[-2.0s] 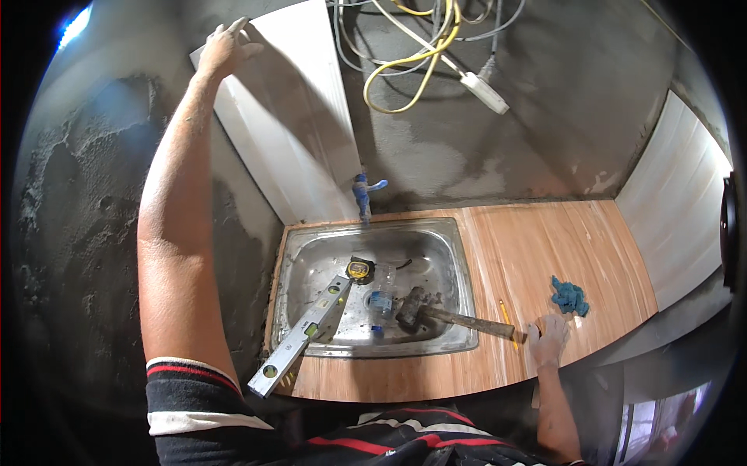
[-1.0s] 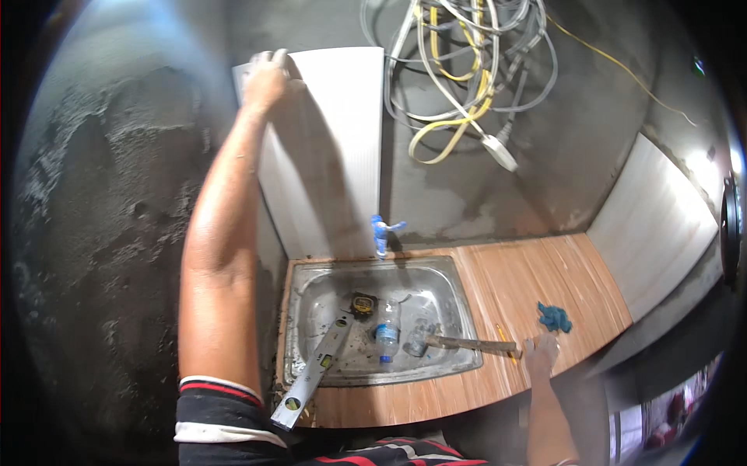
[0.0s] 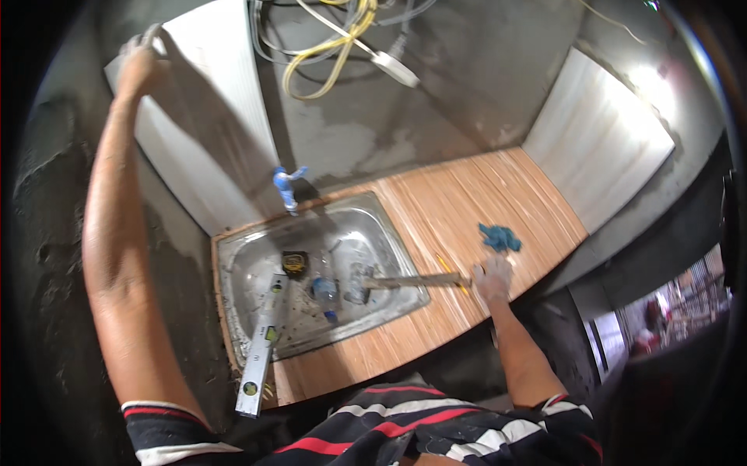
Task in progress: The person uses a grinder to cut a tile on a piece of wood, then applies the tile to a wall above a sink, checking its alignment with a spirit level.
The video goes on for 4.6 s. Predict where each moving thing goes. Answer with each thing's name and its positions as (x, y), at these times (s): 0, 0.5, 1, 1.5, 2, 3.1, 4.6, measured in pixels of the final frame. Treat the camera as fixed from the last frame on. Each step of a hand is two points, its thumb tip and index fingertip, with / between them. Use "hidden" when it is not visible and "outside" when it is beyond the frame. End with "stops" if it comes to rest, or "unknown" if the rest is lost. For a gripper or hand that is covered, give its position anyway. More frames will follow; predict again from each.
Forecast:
white ribbed tile with notch: (208, 122) (224, 135) (221, 140) (217, 122) (220, 115) (214, 113) (216, 106)
silver spirit level: (264, 341) (264, 341) (264, 341) (264, 341) (272, 331) (274, 67) (281, 60)
rubber mallet with wooden handle: (399, 282) (399, 282) (358, 274) (368, 273) stops
left hand: (159, 54)/(159, 20) (165, 63)/(165, 15) (163, 60)/(165, 13) (154, 62)/(159, 16) (165, 52)/(170, 10) (159, 55)/(170, 15) (153, 60)/(167, 17)
right hand: (480, 268)/(489, 265) (405, 263)/(406, 259) (404, 287)/(404, 276) (310, 309)/(315, 312) (269, 316)/(272, 325) (274, 73)/(296, 74) (275, 66)/(285, 72)

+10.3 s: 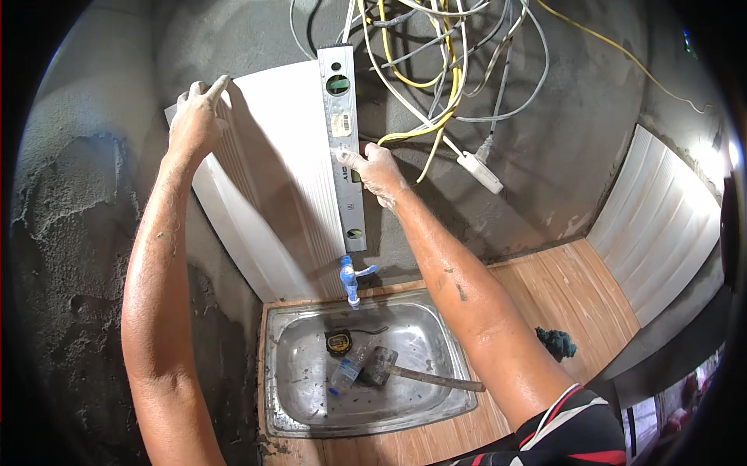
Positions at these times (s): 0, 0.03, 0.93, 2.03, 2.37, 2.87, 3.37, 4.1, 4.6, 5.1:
white ribbed tile with notch: (268, 186) (269, 186) (269, 181) (271, 185) (271, 185) (250, 192) (267, 194) (251, 184) hidden hidden
silver spirit level: (344, 154) (345, 153) (347, 153) (489, 138) (617, 260) (548, 313) (554, 303) (548, 312) (550, 311) (561, 305)
right hand: (337, 154)/(351, 165) (338, 154)/(352, 165) (339, 151)/(351, 160) (409, 148)/(407, 141) (658, 232)/(650, 219) (564, 293)/(559, 295) (569, 289)/(566, 291) (559, 297)/(559, 299) (567, 299)/(566, 302) (573, 290)/(575, 296)

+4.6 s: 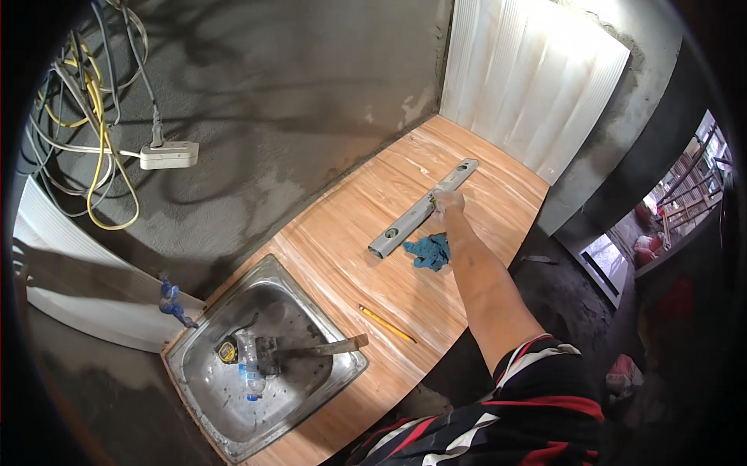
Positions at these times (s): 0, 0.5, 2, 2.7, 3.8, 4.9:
silver spirit level: (425, 207) (439, 194) (456, 183) stops
right hand: (443, 185)/(443, 188) (446, 172)/(454, 177) (124, 262)/(146, 261) (149, 272)/(158, 269) (156, 277)/(167, 263) (124, 264)/(150, 263)

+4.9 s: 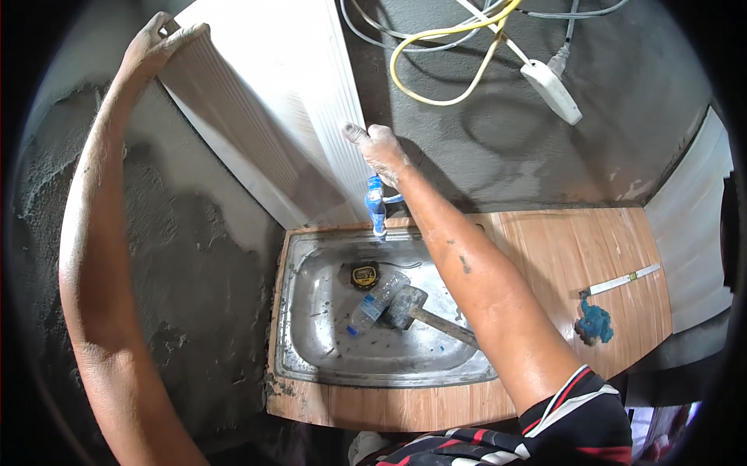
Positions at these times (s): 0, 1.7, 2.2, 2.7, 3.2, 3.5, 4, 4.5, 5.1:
white ribbed tile with notch: (280, 111) (221, 208) (329, 332) outside (617, 463) hidden hidden outside outside
left hand: (198, 27)/(177, 19) (178, 203)/(158, 158) (495, 420)/(496, 356) outside/(625, 431) unknown
right hand: (340, 126)/(359, 145) (305, 194)/(321, 200) (438, 325)/(441, 308) outside unknown

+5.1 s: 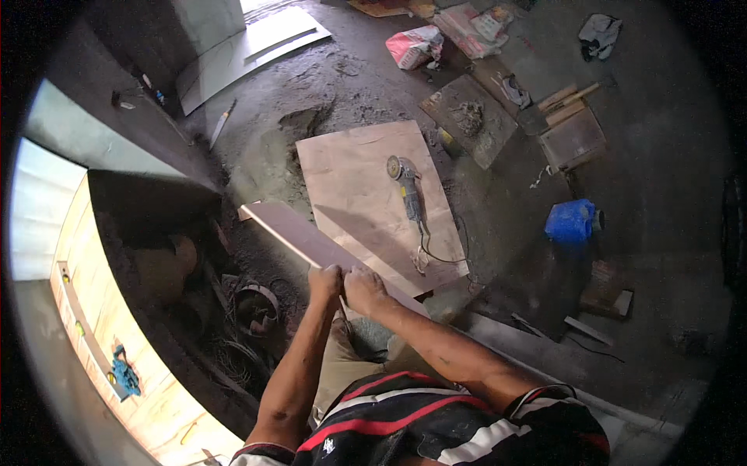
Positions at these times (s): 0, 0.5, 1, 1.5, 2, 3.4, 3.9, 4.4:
white ribbed tile with notch: (333, 259) (328, 246) (334, 217) (332, 212) (343, 205) (332, 210) stops
angle grinder: (407, 189) (407, 189) (407, 189) (407, 189) (407, 189) (400, 184) (403, 179) (511, 225)
left hand: (334, 270)/(336, 269) (317, 248)/(319, 248) (306, 209)/(306, 208) (305, 204)/(303, 206) (309, 205)/(308, 206) (312, 265)/(296, 264) (307, 352)/(297, 345) (339, 339)/(328, 336)
right hand: (351, 287)/(353, 280) (377, 239)/(384, 244) (370, 225)/(378, 231) (369, 212)/(379, 220) (374, 211)/(386, 214) (401, 209)/(415, 203) (399, 200)/(408, 195) (498, 238)/(498, 240)

